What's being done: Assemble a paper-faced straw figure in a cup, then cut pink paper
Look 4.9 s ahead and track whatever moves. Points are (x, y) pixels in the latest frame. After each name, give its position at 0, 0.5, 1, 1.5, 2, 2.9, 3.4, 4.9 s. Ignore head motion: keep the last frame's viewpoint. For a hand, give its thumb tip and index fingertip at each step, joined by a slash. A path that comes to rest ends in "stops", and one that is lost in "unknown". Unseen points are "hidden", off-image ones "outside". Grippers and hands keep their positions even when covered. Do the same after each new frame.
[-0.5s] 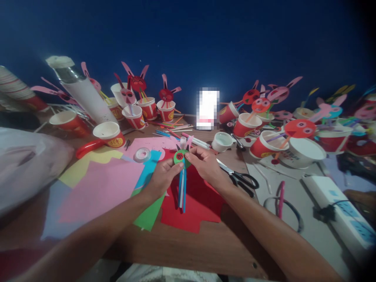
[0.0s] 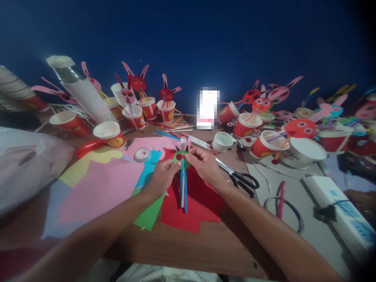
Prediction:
green paper bunny face on straws: (183, 168) (183, 168) (182, 168) (174, 162) (175, 163) stops
left hand: (183, 162)/(184, 169) (184, 165)/(188, 166) (184, 162)/(186, 164) (175, 154)/(177, 156) (177, 156)/(178, 157) stops
right hand: (185, 155)/(188, 160) (186, 155)/(187, 160) (186, 152)/(183, 151) (187, 152)/(181, 155) (185, 159)/(180, 152) (185, 159)/(185, 156) (182, 157)/(187, 157) (188, 151)/(185, 162)

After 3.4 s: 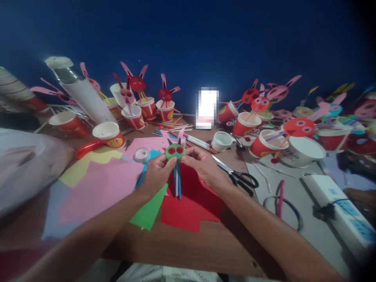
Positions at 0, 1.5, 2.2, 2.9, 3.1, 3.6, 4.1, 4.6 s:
left hand: (177, 158)/(179, 157) (177, 157)/(180, 157) (180, 160)/(181, 162) (180, 161)/(181, 165) (181, 162)/(183, 162) (178, 159)/(179, 162) (179, 159)/(180, 161) (178, 155)/(178, 158)
right hand: (182, 157)/(186, 157) (187, 151)/(184, 161) (183, 158)/(186, 161) (183, 156)/(185, 159) (183, 156)/(186, 159) (182, 159)/(183, 162) (181, 159)/(183, 163) (177, 163)/(180, 164)

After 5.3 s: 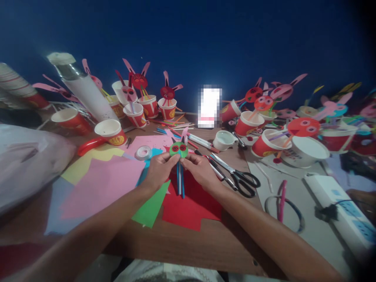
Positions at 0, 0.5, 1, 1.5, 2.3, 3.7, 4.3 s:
left hand: (181, 155)/(179, 162) (177, 153)/(179, 160) (178, 153)/(175, 158) (176, 157)/(175, 158) (181, 160)/(184, 154) (177, 155)/(173, 158) (180, 157)/(179, 160)
right hand: (181, 160)/(181, 164) (183, 157)/(183, 163) (180, 160)/(181, 165) (181, 160)/(182, 166) (184, 158)/(182, 162) (182, 160)/(183, 154) (183, 161)/(182, 158)

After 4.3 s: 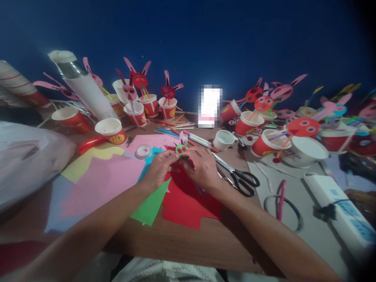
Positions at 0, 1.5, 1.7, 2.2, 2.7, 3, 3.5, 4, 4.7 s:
green paper bunny face on straws: (183, 157) (182, 152) (180, 152) (186, 160) (186, 159) (183, 158) (179, 158) (176, 158) (166, 157)
left hand: (181, 156)/(179, 159) (181, 155)/(180, 158) (181, 156)/(178, 156) (178, 158)/(178, 157) (179, 156)/(178, 157) (183, 157)/(183, 155) (180, 154)/(181, 154) (179, 153)/(178, 152) (167, 151)/(164, 150)
right hand: (183, 160)/(182, 157) (184, 159)/(181, 154) (182, 162)/(178, 155) (186, 152)/(185, 153) (187, 152)/(187, 153) (185, 154)/(184, 155) (181, 160)/(181, 159) (182, 157)/(179, 159) (250, 177)/(245, 173)

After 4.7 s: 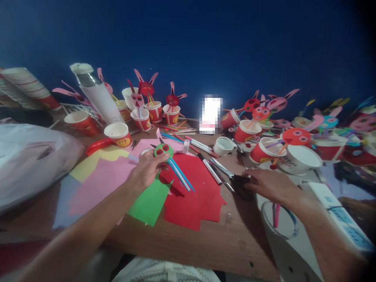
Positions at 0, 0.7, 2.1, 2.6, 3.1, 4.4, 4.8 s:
green paper bunny face on straws: (170, 161) (171, 164) (170, 167) (174, 171) stops
black-handled scissors: (233, 177) (246, 176) (180, 177) (181, 177) (179, 174) stops
left hand: (171, 154)/(169, 154) (171, 158)/(169, 157) (170, 160)/(168, 164) (174, 164)/(173, 168) stops
right hand: (249, 182)/(244, 178) (256, 179)/(248, 173) (183, 194)/(184, 197) (182, 197)/(177, 185) (183, 192)/(177, 185) (183, 189)/(178, 185) unknown

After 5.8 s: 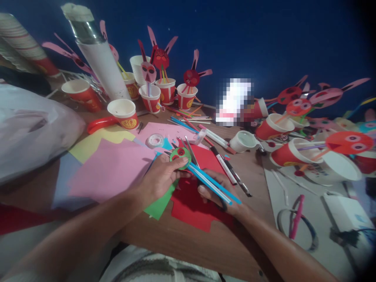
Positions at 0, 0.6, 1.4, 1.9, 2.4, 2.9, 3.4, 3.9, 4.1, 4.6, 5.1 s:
black-handled scissors: (200, 170) (202, 170) (202, 171) (203, 171) (203, 171) (203, 171) (203, 172) (203, 172) (203, 172) (210, 164) (216, 160)
left hand: (193, 159)/(187, 162) (191, 158)/(186, 162) (190, 159)/(184, 162) (190, 158)/(185, 160) (189, 159)/(186, 161) (189, 159)/(186, 161) (189, 159)/(184, 161) (189, 159)/(184, 160) (188, 158)/(184, 159) (187, 157)/(182, 157) (188, 155)/(181, 155)
right hand: (199, 189)/(195, 184) (195, 195)/(196, 184) (196, 194)/(198, 182) (200, 191)/(198, 181) (203, 192)/(198, 181) (203, 190)/(199, 181) (201, 189)/(197, 181) (200, 191)/(196, 181) (199, 190)/(195, 180) (211, 177)/(202, 172) (208, 178)/(204, 166)

